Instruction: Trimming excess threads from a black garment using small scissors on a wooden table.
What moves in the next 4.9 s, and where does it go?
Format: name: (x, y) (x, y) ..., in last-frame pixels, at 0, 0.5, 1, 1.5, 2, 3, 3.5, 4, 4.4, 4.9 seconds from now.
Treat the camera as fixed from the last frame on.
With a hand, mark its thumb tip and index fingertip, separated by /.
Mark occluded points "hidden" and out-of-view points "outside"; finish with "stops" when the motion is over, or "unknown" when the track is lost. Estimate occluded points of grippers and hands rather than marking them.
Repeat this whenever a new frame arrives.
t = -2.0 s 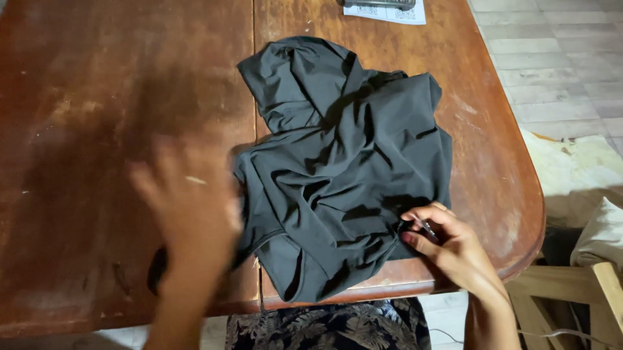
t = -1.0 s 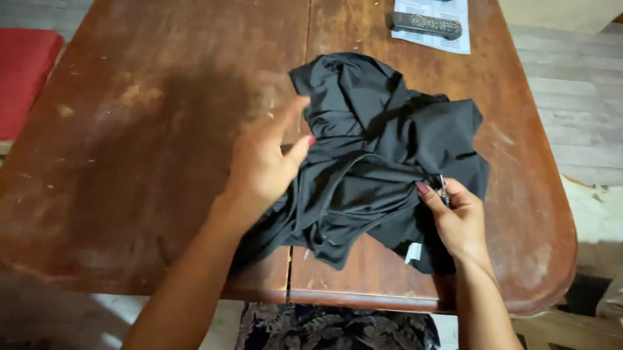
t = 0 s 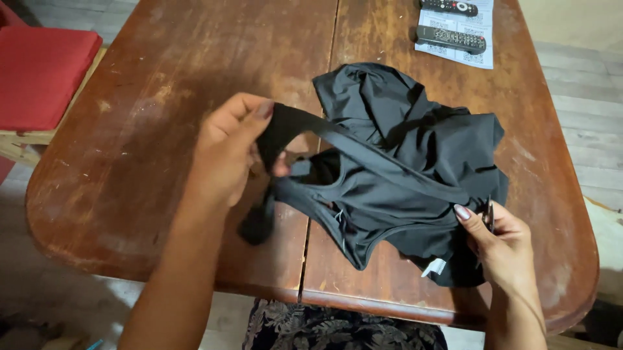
black garment: (401, 175) (398, 169) (401, 169) (412, 161) (411, 175) (401, 171) stops
small metal thread scissors: (490, 216) (462, 192) (427, 260) (425, 226) (474, 179) (480, 182) (482, 184) (483, 185) (446, 213) (390, 210)
left hand: (270, 105)/(275, 116) (254, 149)/(242, 106) (315, 211)/(313, 223) (317, 208)/(319, 209) (328, 212)/(293, 217) (298, 165)/(297, 201) (305, 167)/(289, 206) (301, 201)/(283, 205) (352, 191)/(359, 185) (367, 199)/(366, 199)
right hand: (461, 210)/(479, 232) (441, 190)/(447, 188) (397, 270)/(394, 251) (402, 225)/(399, 218) (443, 176)/(452, 186) (450, 175)/(456, 178) (452, 176)/(457, 181) (452, 179)/(458, 182) (412, 209)/(417, 206) (396, 212)/(379, 222)

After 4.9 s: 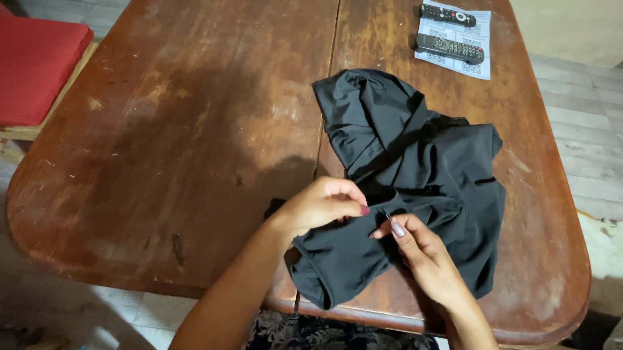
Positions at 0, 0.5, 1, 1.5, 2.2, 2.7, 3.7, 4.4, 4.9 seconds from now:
small metal thread scissors: (391, 222) (388, 249) (387, 247) (387, 247) (387, 246) (387, 246) (386, 241) (434, 248) (372, 313)
left hand: (368, 210)/(367, 210) (365, 214)/(368, 219) (368, 215)/(370, 222) (367, 216)/(370, 220) (368, 216)/(368, 223) (368, 217)/(368, 224) (371, 219)/(375, 223) (357, 210)/(356, 217) (324, 230)/(303, 230)
right hand: (397, 224)/(379, 234) (390, 233)/(365, 243) (389, 232)/(365, 245) (389, 232)/(366, 244) (389, 233)/(366, 245) (388, 233)/(366, 245) (384, 229)/(372, 245) (443, 239)/(416, 247) (358, 321)/(356, 304)

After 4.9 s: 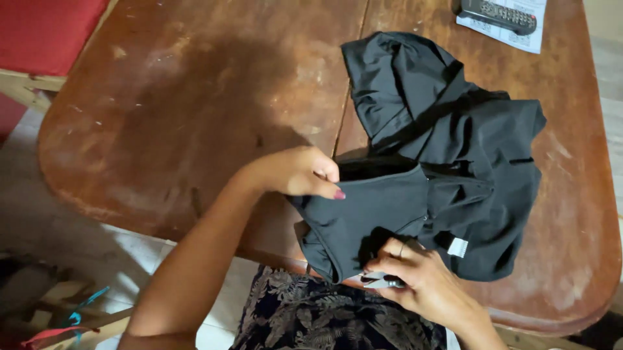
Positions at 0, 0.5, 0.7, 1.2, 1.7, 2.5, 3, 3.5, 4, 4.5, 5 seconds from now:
black garment: (433, 157) (428, 160) (424, 161) (419, 160) stops
small metal thread scissors: (384, 281) (355, 260) (347, 241) (312, 239) (295, 229) (296, 249) (296, 238) (315, 227) (319, 184) (326, 183) (344, 188)
left hand: (342, 196)/(321, 194) (332, 144)/(326, 146) (331, 145)/(304, 142) (291, 123)/(278, 119) (303, 112)/(307, 105) (290, 131)/(301, 122) (282, 146)/(274, 121) (291, 145)/(289, 127) (290, 162)/(286, 149) (296, 165)/(294, 151) (305, 174)/(309, 160)
right hand: (368, 288)/(368, 272) (349, 260)/(344, 242) (339, 244)/(337, 223) (317, 228)/(304, 224) (296, 221)/(300, 219) (313, 252)/(310, 241) (311, 244)/(304, 231) (311, 239)/(299, 222) (311, 202)/(306, 204) (318, 200)/(308, 194) (316, 189)/(317, 191)

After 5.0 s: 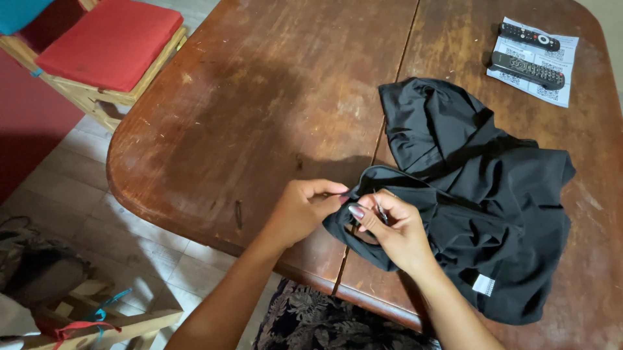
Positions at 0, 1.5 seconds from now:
left hand: (345, 197)/(348, 185) (341, 210)/(347, 200)

